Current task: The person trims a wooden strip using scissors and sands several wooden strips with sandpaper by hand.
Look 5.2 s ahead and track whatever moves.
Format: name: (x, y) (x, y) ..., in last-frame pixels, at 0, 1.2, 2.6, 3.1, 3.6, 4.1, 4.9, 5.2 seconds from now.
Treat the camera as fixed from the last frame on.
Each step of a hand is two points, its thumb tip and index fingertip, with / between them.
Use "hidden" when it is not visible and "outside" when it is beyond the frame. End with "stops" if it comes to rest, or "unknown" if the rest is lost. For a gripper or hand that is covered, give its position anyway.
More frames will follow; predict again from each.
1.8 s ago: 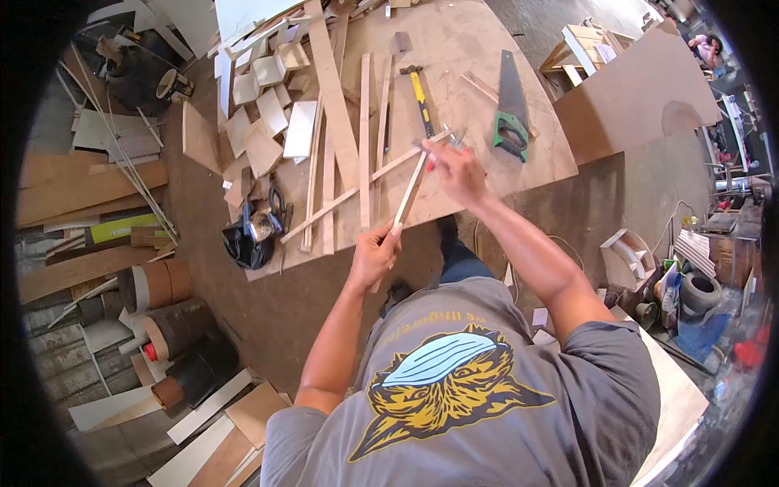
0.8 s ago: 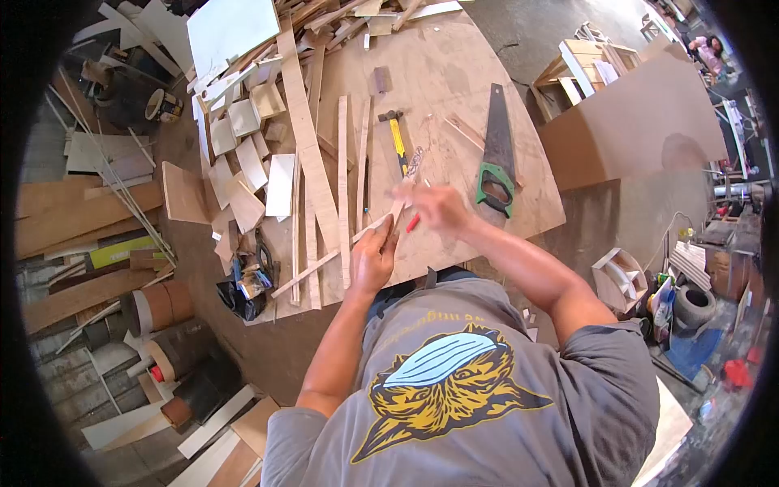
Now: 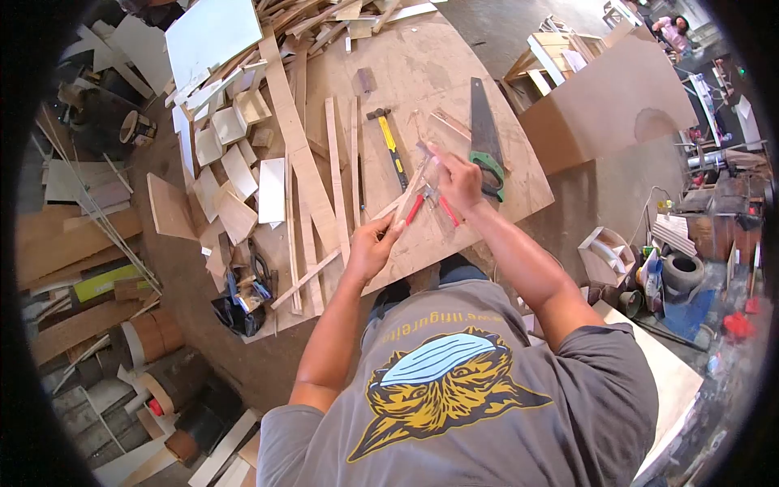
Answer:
small folded sandpaper: (426, 147) (455, 104) (466, 84) (463, 89) (462, 92) (479, 69) (454, 107) (452, 115)
short wooden strip: (409, 195) (443, 159) (453, 127) (439, 125) (431, 122) (457, 128) (447, 137) (419, 135)
left hand: (402, 225)/(397, 218) (443, 188)/(447, 189) (465, 117)/(452, 137) (444, 120)/(448, 139) (372, 143)/(434, 117) (463, 148)/(453, 136) (455, 155)/(441, 143) (430, 154)/(416, 143)
right hand: (431, 177)/(417, 160) (468, 107)/(460, 113) (480, 91)/(471, 79) (475, 95)/(468, 87) (476, 96)/(475, 96) (487, 80)/(488, 72) (464, 113)/(461, 107) (459, 126)/(465, 122)

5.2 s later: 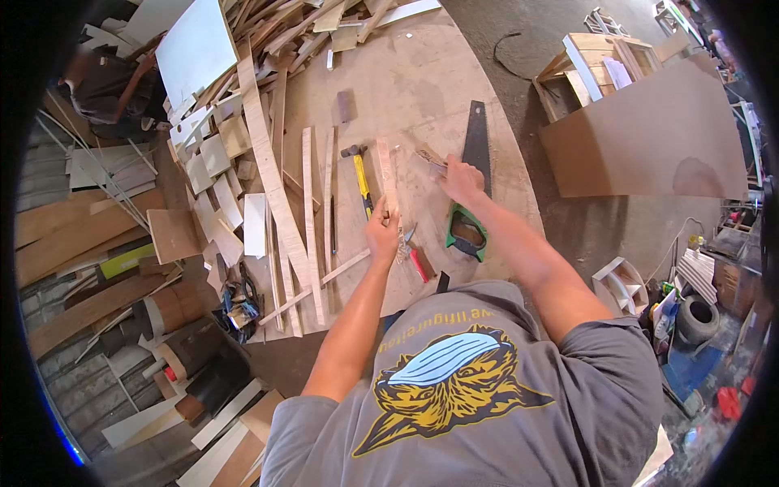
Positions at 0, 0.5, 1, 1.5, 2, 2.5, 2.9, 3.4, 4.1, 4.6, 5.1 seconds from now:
small folded sandpaper: (433, 159) (440, 170) (449, 162) (456, 126) (446, 130) (480, 176) (494, 193) (530, 183) (541, 168) (515, 181) (500, 190)
short wooden strip: (389, 185) (401, 175) (406, 180) stops
short wooden strip: (439, 164) (437, 166) (443, 159) (440, 157) (440, 169) (498, 200) (529, 209) (545, 215) (535, 216) (530, 204) (534, 198)
green-handled hand saw: (476, 164) (476, 164) (473, 177) (478, 188) stops
left hand: (397, 212)/(385, 196) (408, 202)/(394, 188) (470, 228)/(462, 223) (449, 229)/(445, 226) (435, 198)/(443, 199) (465, 222)/(466, 232) (488, 223)/(489, 234) (500, 228)/(503, 235) (491, 234)/(492, 236) (494, 234)/(494, 228) (494, 229)/(489, 230)
right hand: (439, 175)/(449, 168) (445, 176)/(455, 173) (446, 168)/(455, 161) (448, 123)/(451, 141) (452, 138)/(452, 141) (493, 189)/(482, 177) (513, 209)/(501, 197) (541, 196)/(534, 183) (546, 179)/(545, 165) (515, 210)/(507, 190) (512, 204)/(505, 190)

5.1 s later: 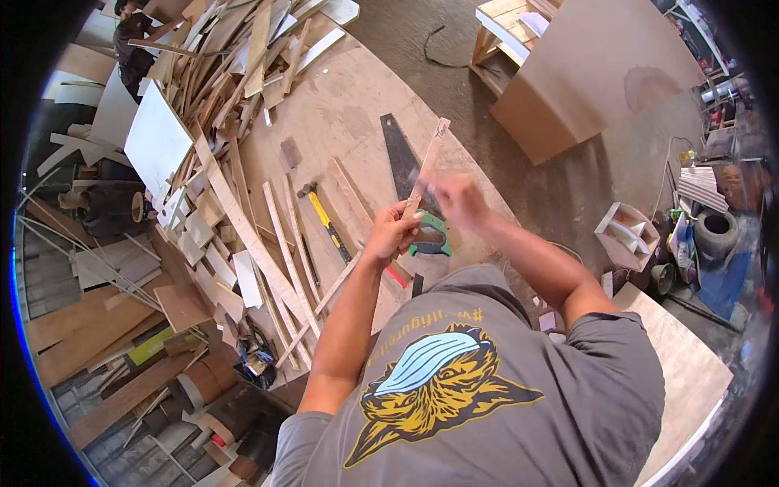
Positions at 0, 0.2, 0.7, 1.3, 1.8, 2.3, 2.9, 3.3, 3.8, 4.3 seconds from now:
small folded sandpaper: (420, 178) (425, 166) (400, 194) (443, 127) (443, 127) (430, 146) (386, 204) (404, 192) (398, 148) (389, 169)
short wooden strip: (425, 170) (425, 177) (420, 165) (421, 180) (421, 181) (419, 174) (399, 181) (330, 173) (368, 195) (377, 190)
left hand: (422, 215)/(420, 217) (422, 218)/(419, 221) (412, 207)/(421, 206) (397, 211)/(417, 217) (397, 214)/(416, 221) (398, 205)/(417, 212) (384, 211)/(404, 216) (358, 186)/(365, 175) (347, 210)/(339, 215) (362, 211)/(362, 221)
right hand: (437, 186)/(424, 176) (440, 181)/(428, 171) (422, 204)/(406, 195) (452, 146)/(437, 136) (458, 140)/(447, 126) (435, 177)/(421, 161) (410, 207)/(394, 198) (401, 209)/(403, 211) (406, 161)/(413, 163) (402, 181)/(385, 169)

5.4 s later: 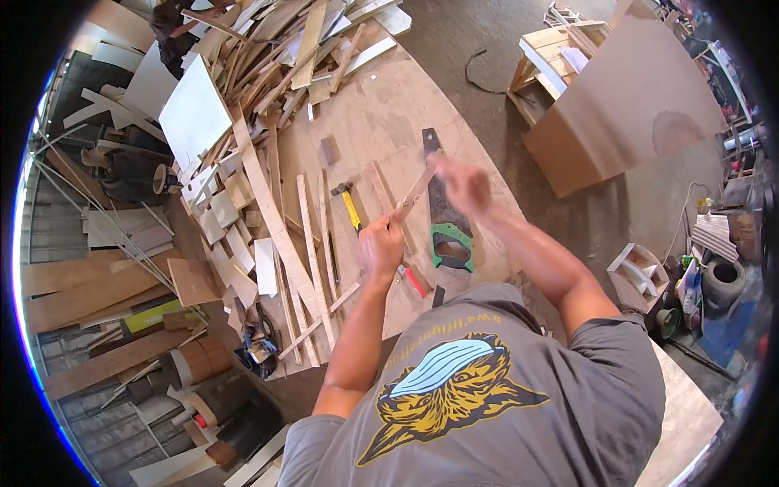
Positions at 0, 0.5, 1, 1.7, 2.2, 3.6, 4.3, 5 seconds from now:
small folded sandpaper: (433, 161) (415, 182) (432, 159) (425, 147) (419, 169) (420, 162) (417, 172) (401, 186)
short wooden strip: (411, 197) (416, 195) (412, 198) (412, 191) (409, 193) (404, 210) (402, 210) (342, 212)
left hand: (396, 211)/(394, 217) (399, 210)/(398, 220) (398, 212)/(404, 233) (394, 211)/(392, 213) (396, 209)/(405, 225) (398, 219)/(396, 241) (392, 215)/(396, 241) (305, 218)/(344, 208)
right hand: (442, 171)/(430, 158) (436, 191)/(424, 180) (441, 171)/(429, 158) (441, 160)/(431, 148) (431, 180)/(417, 171) (437, 163)/(432, 155) (432, 174)/(428, 166) (411, 193)/(417, 197)

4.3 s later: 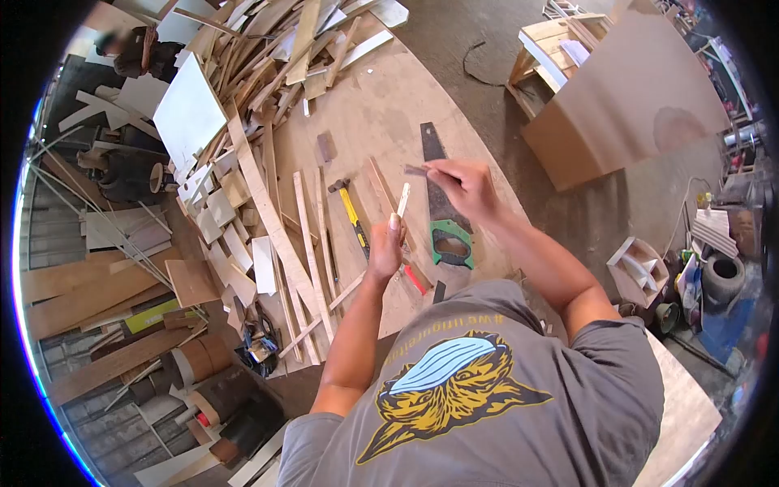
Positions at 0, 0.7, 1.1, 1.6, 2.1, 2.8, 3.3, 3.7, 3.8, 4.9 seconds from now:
small folded sandpaper: (416, 170) (400, 185) (396, 166) (419, 175) (404, 205) (396, 215) (406, 213) (405, 196) (402, 195) (348, 256)
short wooden strip: (383, 195) (383, 195) (383, 195) (383, 195) (383, 195) (383, 195) (383, 195) (377, 192) (376, 191) (379, 159)
short wooden strip: (400, 209) (341, 211) (395, 246) (410, 221) (410, 227) (399, 230) (389, 204) (397, 192) (396, 190) (395, 154)
left hand: (391, 214)/(395, 241) (301, 220)/(341, 210) (388, 247)/(405, 232) (401, 234)/(408, 254) (402, 234)/(420, 231) (387, 237)/(407, 233) (396, 218)/(408, 223) (381, 214)/(388, 220) (381, 212)/(386, 219) (340, 282)/(333, 280)
right hand: (431, 173)/(427, 164) (410, 192)/(416, 196) (412, 166)/(417, 160) (433, 183)/(419, 175) (422, 210)/(409, 204) (412, 218)/(396, 214) (405, 219)/(410, 223) (406, 202)/(416, 206) (404, 200)/(412, 204) (349, 260)/(356, 257)

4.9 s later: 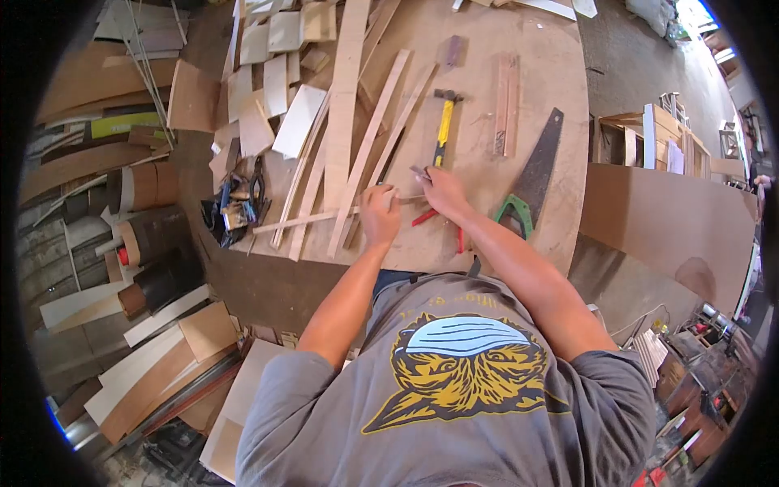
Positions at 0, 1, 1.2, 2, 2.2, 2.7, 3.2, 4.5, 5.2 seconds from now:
small folded sandpaper: (420, 173) (397, 185) (429, 192) (498, 183) (504, 180) (513, 186) (519, 178) (485, 259) (478, 240)
long wooden strip: (366, 146) (399, 153) (438, 140) (501, 139) (498, 139) (500, 136) (510, 146) (415, 256) (410, 263)
left hand: (398, 195)/(389, 188) (391, 235)/(382, 233) (420, 240)/(417, 237) (484, 237)/(479, 233) (482, 233)/(477, 229) (489, 230)/(477, 235) (484, 226)/(489, 228) (414, 320)/(417, 286) (421, 300)/(421, 284)
right hand: (420, 179)/(426, 180) (383, 195)/(406, 186) (419, 199)/(437, 184) (496, 192)/(504, 189) (503, 187)/(506, 190) (510, 193)/(516, 198) (503, 183)/(498, 187) (463, 259)/(460, 268) (476, 251)/(470, 235)

